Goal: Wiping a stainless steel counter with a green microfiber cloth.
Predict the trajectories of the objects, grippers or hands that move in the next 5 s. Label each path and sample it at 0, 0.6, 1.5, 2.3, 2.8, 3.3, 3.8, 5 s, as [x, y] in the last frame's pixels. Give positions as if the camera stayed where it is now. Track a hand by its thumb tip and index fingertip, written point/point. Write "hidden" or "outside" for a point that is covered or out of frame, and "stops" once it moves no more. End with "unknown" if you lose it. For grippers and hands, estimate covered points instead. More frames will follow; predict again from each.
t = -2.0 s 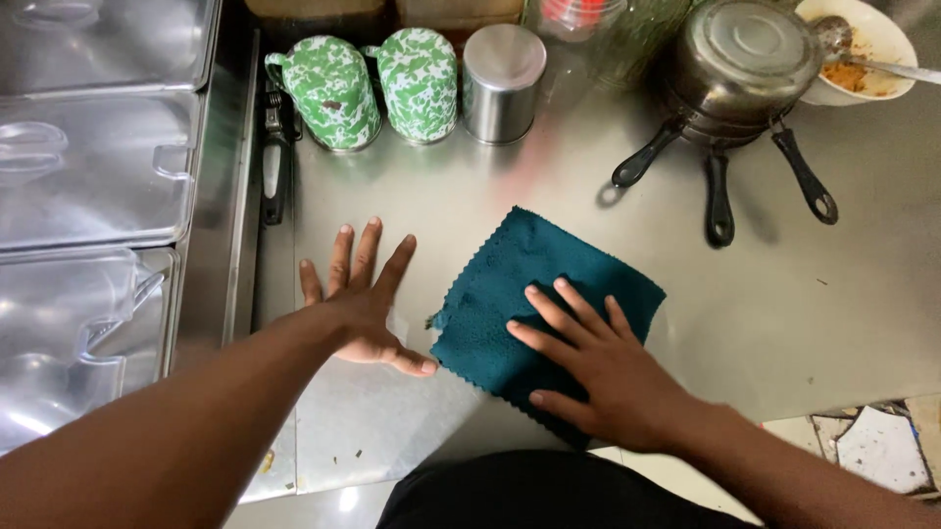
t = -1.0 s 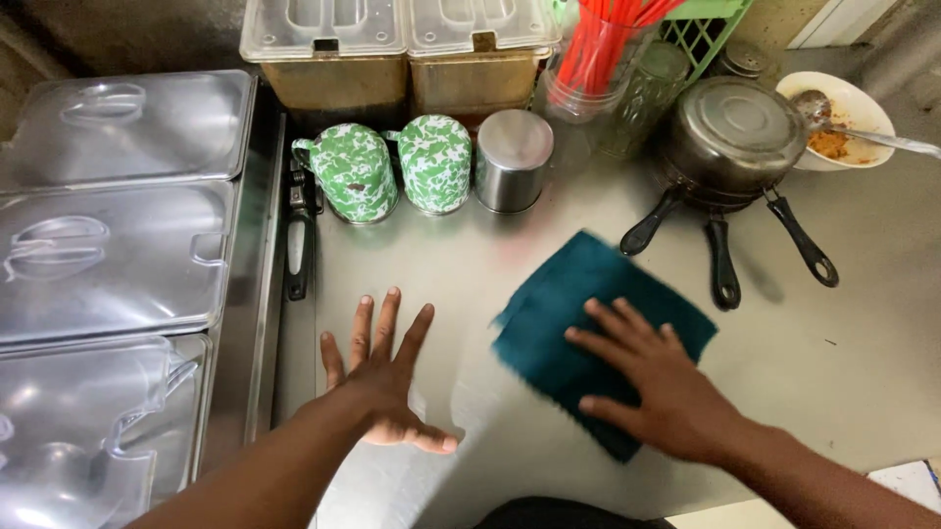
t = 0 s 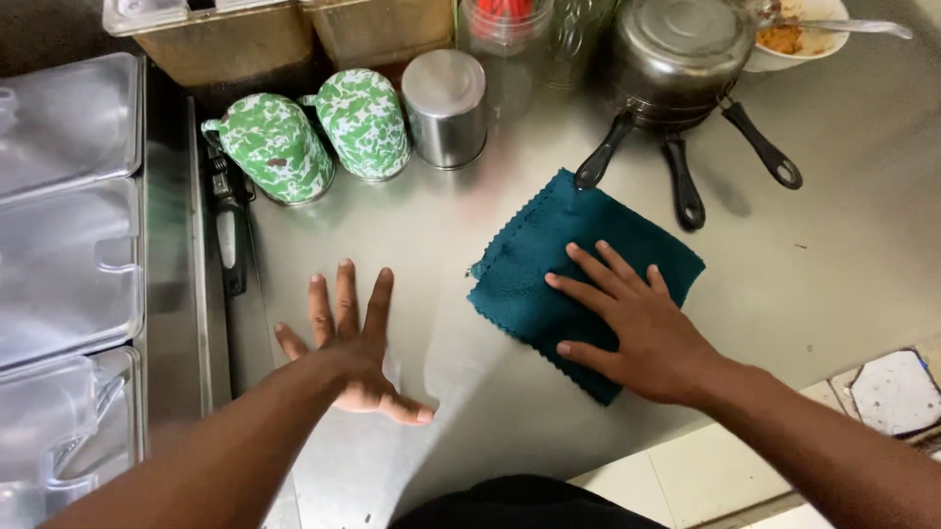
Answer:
dark green microfiber cloth: [585, 284] [567, 263] [559, 258] [524, 315] [575, 254] [573, 294] [529, 348] [561, 291]
right hand: [562, 353]/[547, 278] [551, 330]/[525, 259] [533, 328]/[515, 256] [518, 393]/[482, 322] [541, 322]/[529, 251] [553, 365]/[536, 290] [525, 442]/[486, 359] [557, 376]/[516, 301]

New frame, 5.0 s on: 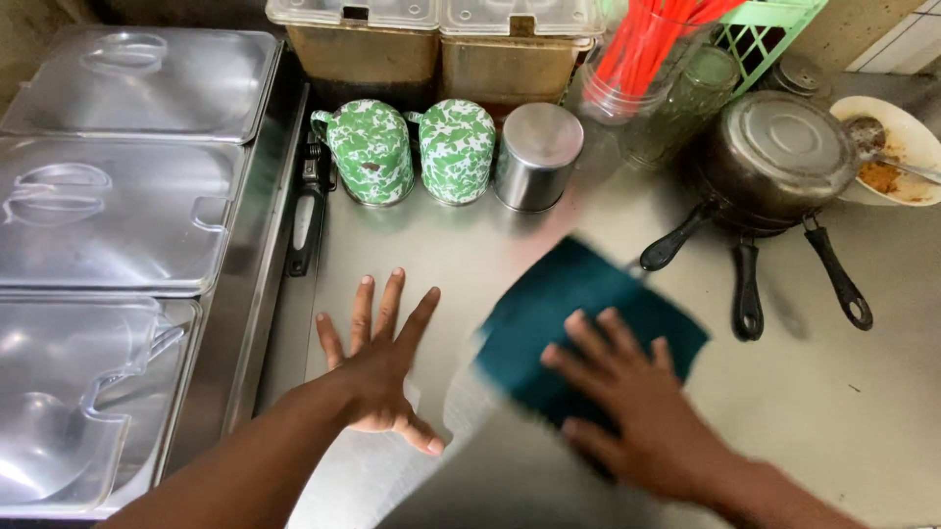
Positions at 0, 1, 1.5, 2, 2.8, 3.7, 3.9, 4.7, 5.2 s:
dark green microfiber cloth: [591, 353] [583, 322] [576, 346] [581, 328] [594, 315] [539, 387] [546, 371] [571, 323] [532, 371]
left hand: [437, 465]/[429, 293] [436, 457]/[429, 291] [434, 456]/[429, 290] [432, 456]/[429, 290] [430, 455]/[425, 287] [429, 463]/[424, 296] [429, 457]/[426, 288] [425, 458]/[430, 289] [437, 438]/[449, 281]
right hand: [569, 435]/[545, 351] [561, 401]/[550, 308] [538, 422]/[547, 315] [554, 404]/[556, 289] [565, 379]/[578, 277] [514, 465]/[514, 368] [538, 432]/[516, 339] [551, 372]/[548, 292] [522, 449]/[502, 343]

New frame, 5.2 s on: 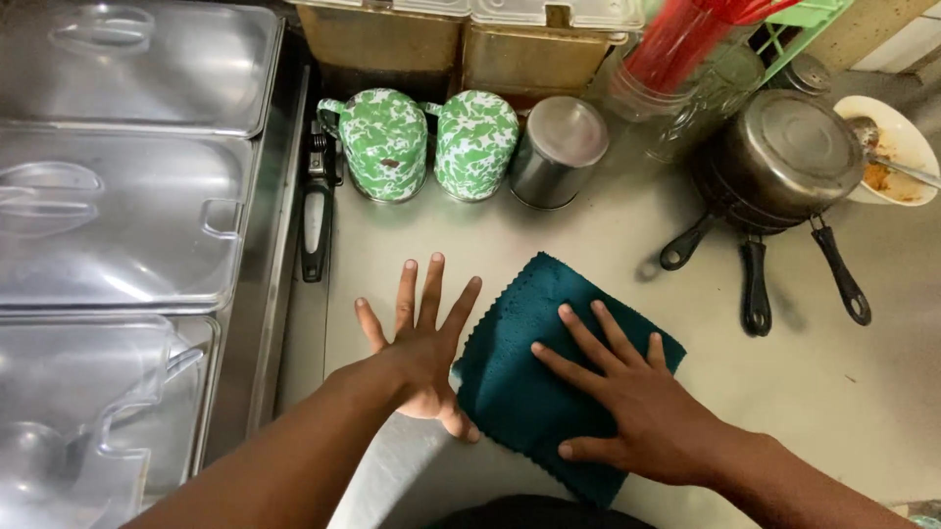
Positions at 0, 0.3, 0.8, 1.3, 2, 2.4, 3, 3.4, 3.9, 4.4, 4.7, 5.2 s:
dark green microfiber cloth: [568, 376] [569, 373] [575, 373] [585, 371] [600, 360] [609, 372] [608, 369] [611, 365] [611, 360] [610, 364] [612, 362] [605, 356]
left hand: [472, 449]/[473, 281] [478, 443]/[474, 278] [483, 446]/[474, 281] [492, 442]/[478, 278] [500, 387]/[481, 281] stops
right hand: [562, 457]/[533, 346] [579, 460]/[534, 346] [609, 472]/[540, 349] [622, 473]/[549, 346] [664, 465]/[575, 337] [657, 437]/[604, 334] [638, 447]/[566, 311] [622, 453]/[552, 348] [599, 466]/[543, 344] [596, 469]/[542, 345] [597, 467]/[544, 343] [580, 451]/[543, 320]

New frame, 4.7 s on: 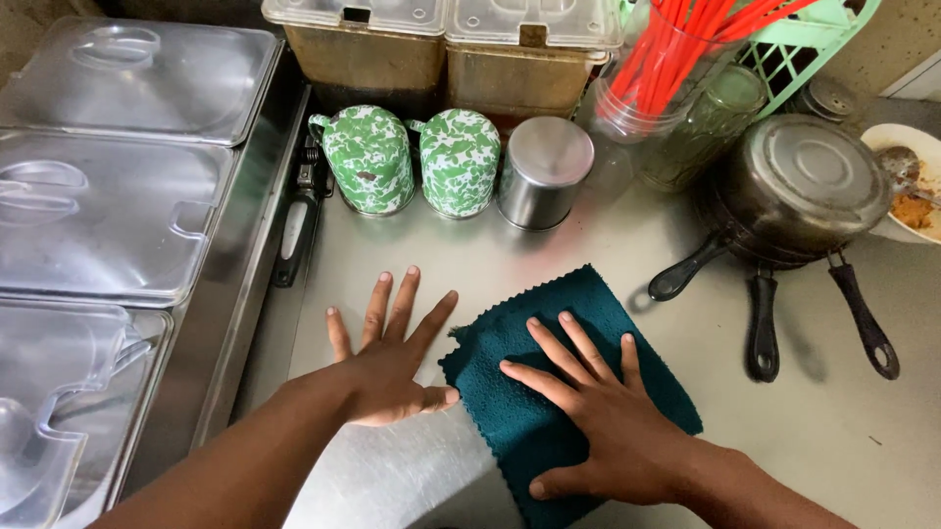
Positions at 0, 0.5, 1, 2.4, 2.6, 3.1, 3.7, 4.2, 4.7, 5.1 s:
dark green microfiber cloth: [569, 394] [567, 388] [566, 390] [585, 363] [589, 363] [606, 358] [592, 357] [555, 417] [553, 411] [549, 406]
left hand: [458, 406]/[450, 299] [459, 405]/[453, 300] [458, 406]/[452, 299] [460, 409]/[450, 301] [458, 410]/[450, 301] [461, 410]/[450, 303] [456, 403]/[450, 301] [453, 362]/[449, 298] [460, 397]/[450, 300] [457, 389]/[452, 303]
right hand: [536, 505]/[505, 368] [528, 486]/[509, 344] [524, 487]/[507, 347] [540, 439]/[526, 334] [535, 425]/[532, 326] [553, 412]/[553, 321] [547, 415]/[535, 323] [512, 505]/[492, 404] [507, 492]/[492, 391] [502, 486]/[482, 375]

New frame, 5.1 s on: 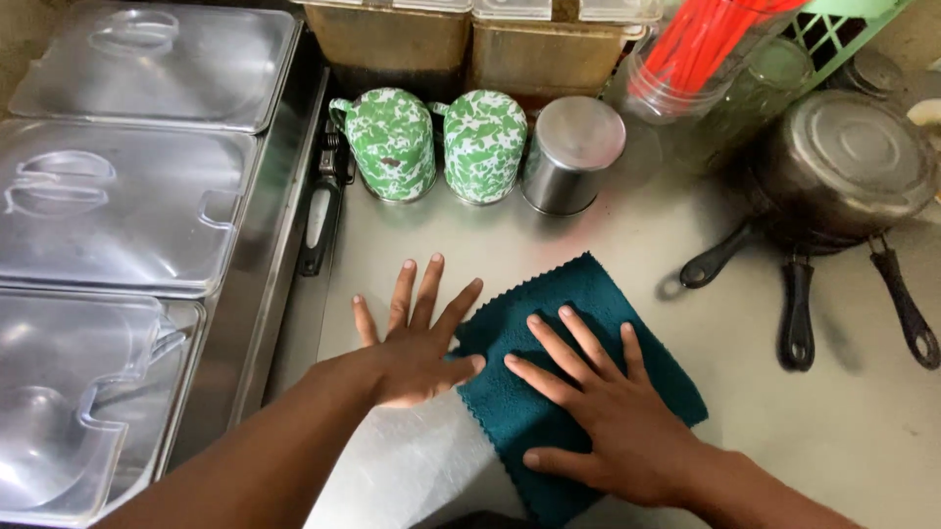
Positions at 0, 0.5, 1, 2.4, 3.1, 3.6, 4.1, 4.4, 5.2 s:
dark green microfiber cloth: [576, 386] [574, 391] [573, 382] [569, 403] [579, 387] [652, 345] [610, 338] [605, 296] [625, 395]
left hand: [483, 370]/[476, 285] [483, 371]/[474, 285] [488, 384]/[474, 286] [483, 426]/[471, 284] [489, 360]/[472, 280] [488, 381]/[472, 286] stops
right hand: [530, 464]/[508, 357] [539, 485]/[508, 389] [524, 462]/[504, 366] [526, 507]/[495, 407] [531, 466]/[510, 376] [600, 398]/[592, 315] [559, 399]/[552, 313] [557, 356]/[549, 270] [573, 460]/[566, 374]

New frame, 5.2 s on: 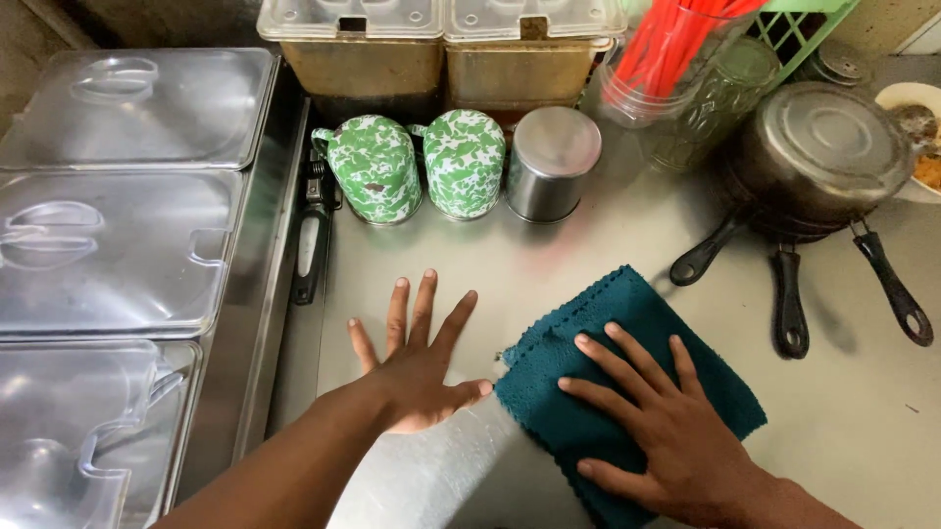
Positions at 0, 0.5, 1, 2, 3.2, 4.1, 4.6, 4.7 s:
dark green microfiber cloth: [629, 398] [616, 378] [659, 375] [637, 412] [619, 379] [600, 403] [571, 447] [574, 441]
left hand: [490, 395]/[468, 298] [487, 396]/[466, 298] [490, 392]/[469, 298] [476, 419]/[465, 292] [481, 427]/[465, 296] [476, 426]/[465, 295] [441, 418]/[467, 295] [446, 420]/[467, 295]
right hand: [582, 468]/[568, 382] [560, 439]/[545, 347] [613, 439]/[593, 348] [575, 462]/[589, 367] [547, 418]/[575, 323] [543, 467]/[543, 362] outside/[505, 426] outside/[511, 417]

